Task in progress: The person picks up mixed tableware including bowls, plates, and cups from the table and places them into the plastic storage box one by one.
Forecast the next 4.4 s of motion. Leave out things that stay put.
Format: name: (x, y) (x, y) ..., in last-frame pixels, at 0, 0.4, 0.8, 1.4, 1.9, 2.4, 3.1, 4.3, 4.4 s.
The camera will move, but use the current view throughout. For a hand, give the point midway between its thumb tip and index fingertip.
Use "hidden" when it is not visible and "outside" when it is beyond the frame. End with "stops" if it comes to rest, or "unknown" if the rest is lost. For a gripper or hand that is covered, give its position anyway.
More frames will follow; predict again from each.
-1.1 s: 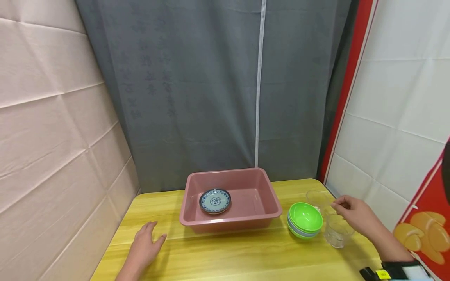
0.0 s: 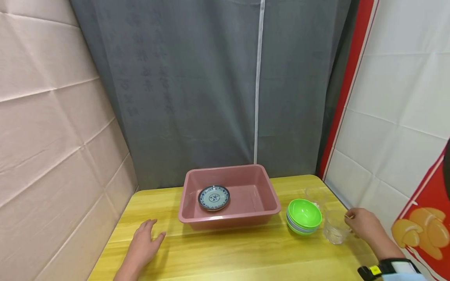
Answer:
clear glass cup: (336, 229) (336, 228) (338, 232) (299, 233) (262, 235) (245, 241) (241, 246) (237, 190) (237, 186)
left hand: (158, 229) (158, 228) (158, 229) (178, 229) (216, 235) (235, 235) (229, 240) (226, 185) (225, 183)

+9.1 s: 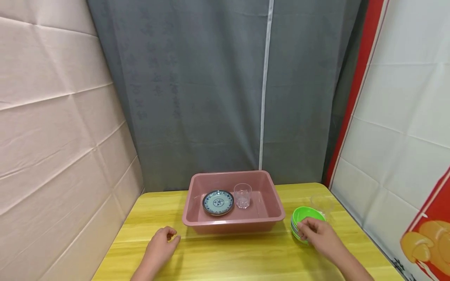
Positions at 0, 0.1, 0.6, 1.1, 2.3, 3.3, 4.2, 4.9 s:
clear glass cup: (321, 205) (321, 205) (321, 205) (321, 206) (318, 190) (263, 213) (239, 227) (236, 227)
left hand: (177, 238) (176, 238) (176, 240) (176, 240) (170, 232) (207, 216) (228, 220) (224, 219)
right hand: (299, 230) (309, 219) (339, 199) (334, 205) (333, 187) (271, 205) (247, 217) (247, 220)

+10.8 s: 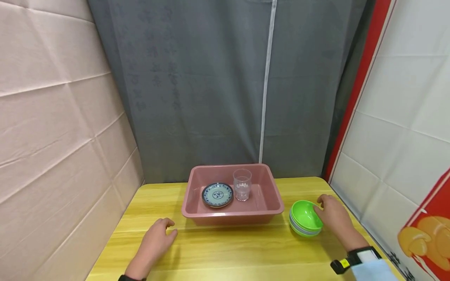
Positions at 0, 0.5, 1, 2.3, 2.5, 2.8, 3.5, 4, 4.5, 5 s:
green plastic bowl: (307, 215) (307, 215) (307, 215) (292, 209) (281, 211) (268, 214) (243, 221) (239, 222) (237, 223) (226, 214)
left hand: (173, 230) (173, 231) (172, 232) (175, 223) (183, 221) (197, 219) (226, 218) (222, 219) (219, 220) (209, 211)
right hand: (319, 207) (321, 210) (323, 207) (305, 204) (294, 206) (280, 208) (255, 215) (251, 217) stops

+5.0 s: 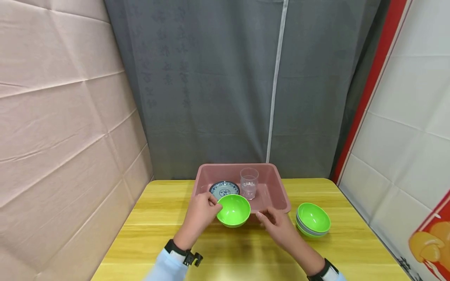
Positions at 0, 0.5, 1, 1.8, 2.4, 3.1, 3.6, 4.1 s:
green plastic bowl: (233, 211) (224, 187) (224, 178) (222, 184) stops
left hand: (216, 208) (208, 187) (212, 178) (209, 185) (211, 186) (211, 185) (216, 181) (201, 173)
right hand: (256, 217) (260, 237) (262, 245) (265, 249) (265, 250) (265, 252) (266, 251) (267, 246)

